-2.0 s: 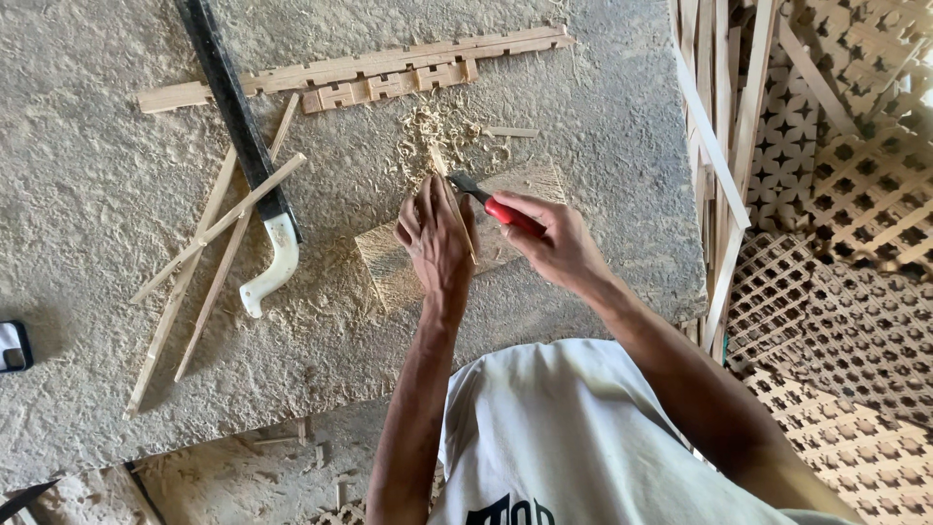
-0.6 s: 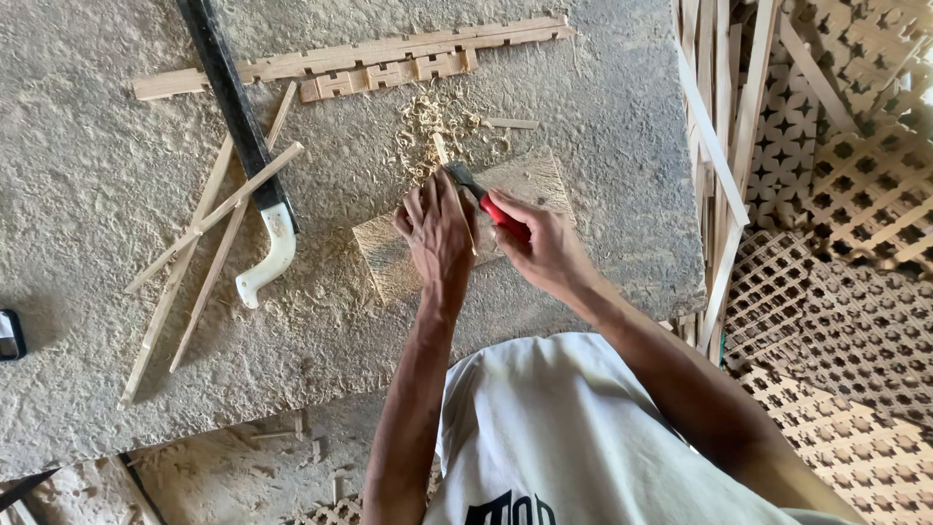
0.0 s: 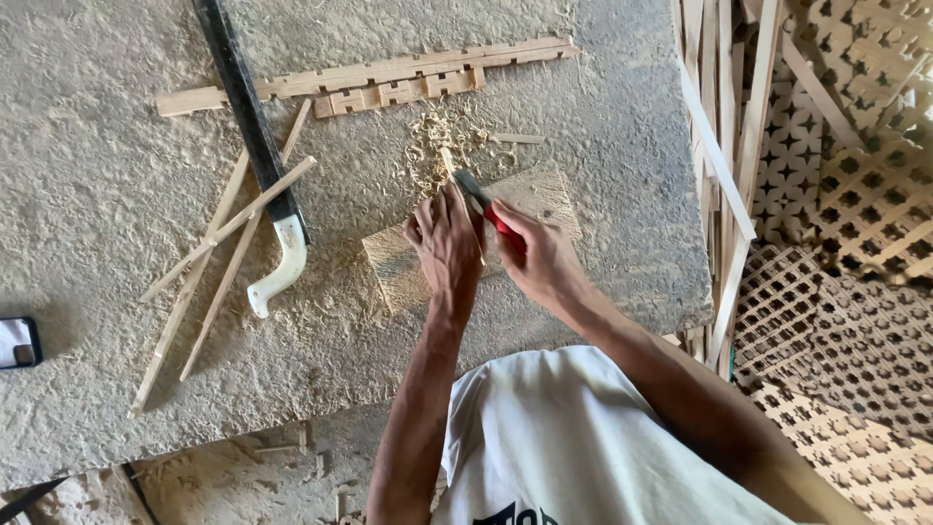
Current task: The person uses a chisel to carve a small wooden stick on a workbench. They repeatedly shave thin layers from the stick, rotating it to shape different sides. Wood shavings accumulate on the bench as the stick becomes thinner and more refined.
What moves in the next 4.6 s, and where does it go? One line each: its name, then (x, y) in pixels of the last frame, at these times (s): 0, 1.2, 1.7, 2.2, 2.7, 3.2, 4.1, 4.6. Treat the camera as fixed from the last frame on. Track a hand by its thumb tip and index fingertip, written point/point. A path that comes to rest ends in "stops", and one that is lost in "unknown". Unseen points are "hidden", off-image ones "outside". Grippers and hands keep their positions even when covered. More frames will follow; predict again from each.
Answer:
red-handled chisel: (490, 211) (472, 184) (492, 218) (490, 222) (494, 228) (495, 225) (528, 249) (546, 268)
left hand: (469, 212)/(448, 188) (466, 207)/(448, 186) (465, 208)/(447, 191) (469, 208)/(446, 192) (472, 210)/(446, 194) (471, 206)/(446, 189) (476, 206)/(448, 178) (490, 239)/(444, 202)
right hand: (501, 240)/(492, 211) (481, 203)/(469, 178) (508, 250)/(498, 221) (505, 249)/(492, 219) (506, 251)/(494, 221) (507, 247)/(493, 220) (535, 285)/(541, 243) (549, 321)/(553, 265)

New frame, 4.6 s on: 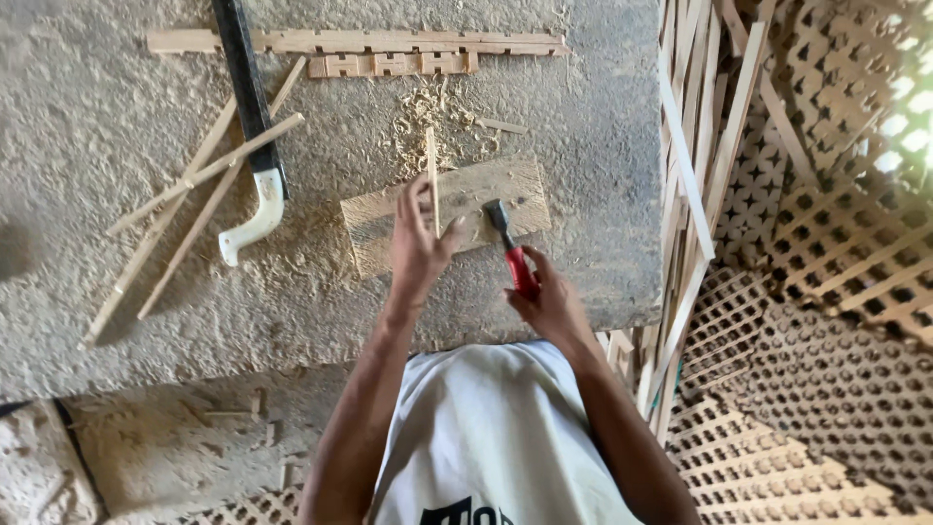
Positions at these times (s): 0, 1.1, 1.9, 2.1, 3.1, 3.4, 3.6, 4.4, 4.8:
red-handled chisel: (513, 252) (497, 247) (483, 225) (482, 222) (493, 218) (504, 234) (497, 236) (491, 244) (489, 242)
small thin wooden stick: (434, 182) (445, 181) (445, 167) (438, 171) (459, 194) (445, 182) (459, 180) (455, 189) (455, 194)
left hand: (463, 217)/(425, 176) (449, 207)/(468, 205) (455, 199)/(465, 211) (452, 194)/(459, 220) (462, 217)/(477, 217) (447, 204)/(465, 207) (465, 201)/(487, 216) (463, 216)/(477, 231) (466, 211)/(473, 238)
right hand: (510, 302)/(521, 250) (500, 270)/(498, 221) (486, 250)/(479, 207) (486, 247)/(478, 206) (494, 240)/(493, 197) (508, 255)/(501, 216) (499, 258)/(490, 217) (494, 265)/(487, 227) (490, 264)/(486, 224)

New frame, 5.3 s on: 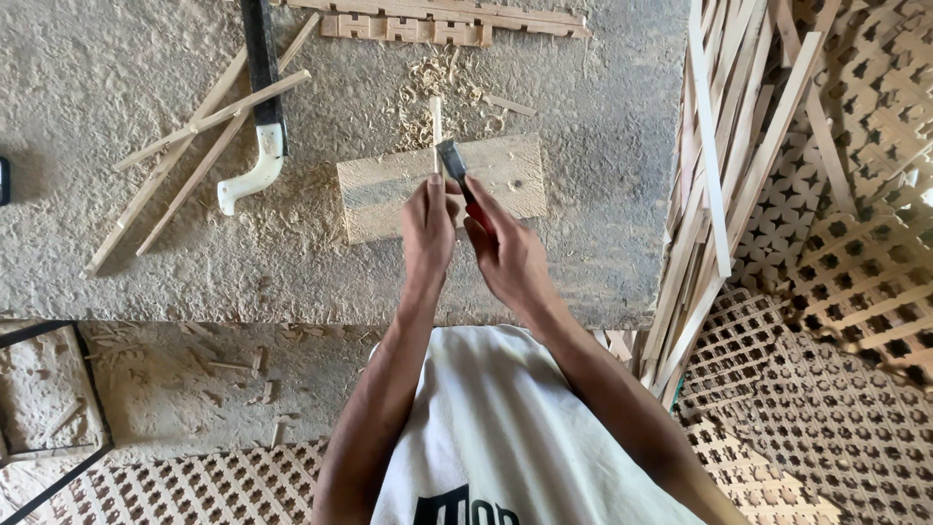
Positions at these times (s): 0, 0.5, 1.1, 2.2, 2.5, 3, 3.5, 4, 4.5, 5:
red-handled chisel: (468, 200) (474, 213) (472, 207) (469, 201) (472, 192) (475, 207) (475, 204) (491, 206) (484, 208) (457, 208)
left hand: (435, 178)/(461, 193) (443, 175)/(462, 191) (446, 174)/(463, 211) (446, 175)/(462, 211) (448, 163)/(461, 212) (453, 177)/(467, 207) (454, 174)/(461, 217) (460, 172)/(471, 213) (460, 178)/(471, 210) (439, 178)/(439, 227)
right hand: (470, 225)/(469, 181) (477, 236)/(468, 192) (472, 227)/(470, 187) (476, 222)/(472, 182) (476, 216)/(475, 177) (476, 226)/(474, 184) (478, 220)/(477, 185) (492, 224)/(487, 188) (480, 229)/(479, 189) (461, 226)/(459, 187)

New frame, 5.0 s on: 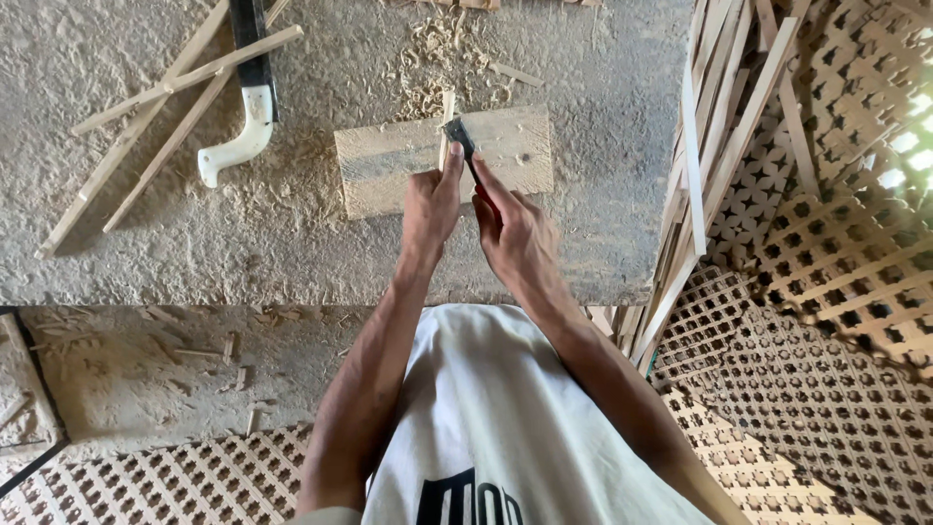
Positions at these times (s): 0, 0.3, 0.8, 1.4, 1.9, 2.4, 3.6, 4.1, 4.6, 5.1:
red-handled chisel: (477, 182) (474, 196) (473, 185) (485, 182) (490, 189) (486, 187) (505, 173) (487, 189) (478, 185) (476, 178)
left hand: (456, 150)/(455, 202) (468, 160)/(469, 197) (464, 152)/(470, 202) (466, 157)/(465, 205) (469, 159)/(477, 187) (470, 162)/(474, 205) (454, 162)/(473, 174) (456, 153)/(475, 169) (449, 152)/(471, 174) (446, 149)/(472, 178)
right hand: (480, 201)/(480, 160) (475, 217)/(474, 179) (471, 208)/(473, 168) (482, 201)/(485, 158) (488, 210)/(487, 173) (488, 207)/(487, 169) (501, 193)/(502, 150) (485, 205)/(483, 167) (478, 205)/(476, 167) (474, 201)/(474, 162)

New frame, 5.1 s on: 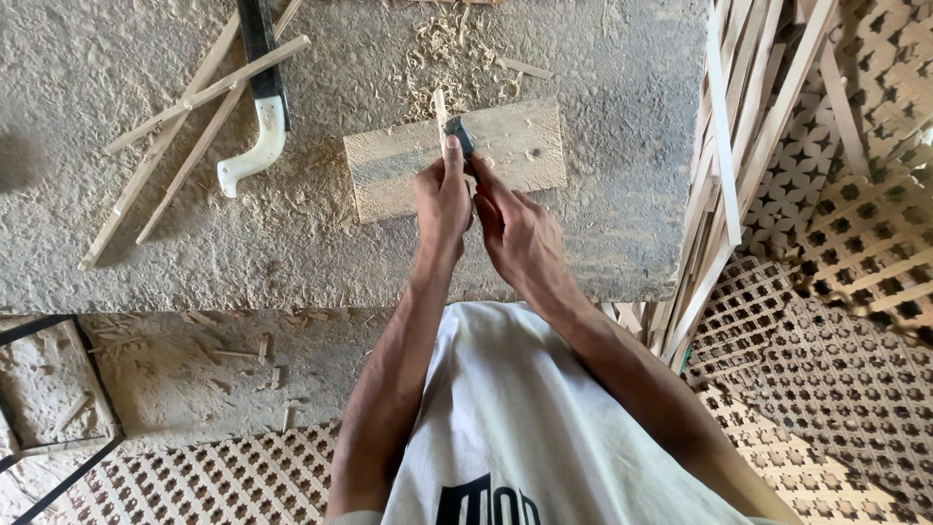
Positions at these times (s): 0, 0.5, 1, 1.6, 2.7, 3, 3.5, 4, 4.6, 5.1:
red-handled chisel: (478, 176) (476, 180) (476, 175) (480, 190) (476, 178) (475, 172) (510, 170) (489, 178) (474, 145) (477, 158)
small thin wooden stick: (446, 146) (450, 148) (449, 147) (448, 151) (454, 153) (454, 158) (455, 156) (456, 148) (447, 127) (448, 130)
left hand: (448, 147)/(477, 176) (464, 156)/(477, 182) (460, 149)/(474, 193) (451, 141)/(467, 183) (466, 149)/(474, 191) (463, 154)/(479, 199) (446, 144)/(465, 184) (460, 136)/(470, 169) (453, 115)/(467, 157) (453, 118)/(473, 145)
right hand: (477, 199)/(476, 160) (473, 201)/(473, 164) (478, 195)/(479, 159) (474, 208)/(470, 172) (477, 202)/(475, 161) (479, 197)/(479, 156) (508, 187)/(510, 150) (491, 202)/(487, 160) (475, 164)/(473, 126) (483, 180)/(475, 143)

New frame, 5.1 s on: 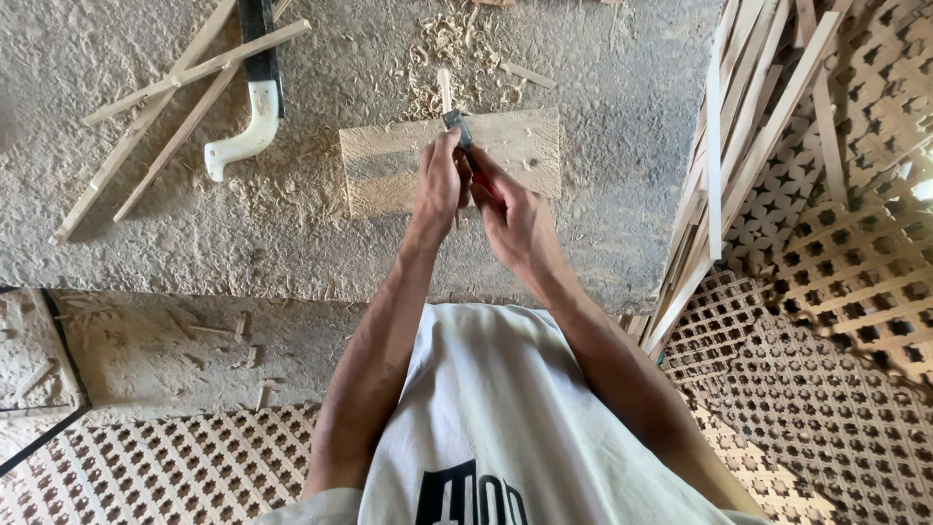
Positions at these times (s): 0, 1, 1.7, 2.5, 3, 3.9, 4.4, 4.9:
red-handled chisel: (477, 169) (487, 166) (477, 171) (479, 171) (487, 142) (531, 215) (519, 223) (530, 222)
small thin wooden stick: (449, 136) (459, 148) (445, 147) (452, 144) (468, 149) (455, 162) (444, 126) (455, 55)
left hand: (455, 125)/(473, 153) (469, 135)/(489, 174) (450, 130)/(460, 172) (462, 134)/(478, 172) (461, 149)/(480, 194) (461, 207)/(442, 161) (439, 172)/(421, 132) (463, 148)/(469, 150)
right hand: (480, 191)/(476, 154) (485, 180)/(481, 148) (484, 193)/(476, 151) (478, 192)/(478, 153) (486, 164)/(489, 123) (525, 238)/(534, 198) (514, 244)/(518, 205) (524, 240)/(528, 203)

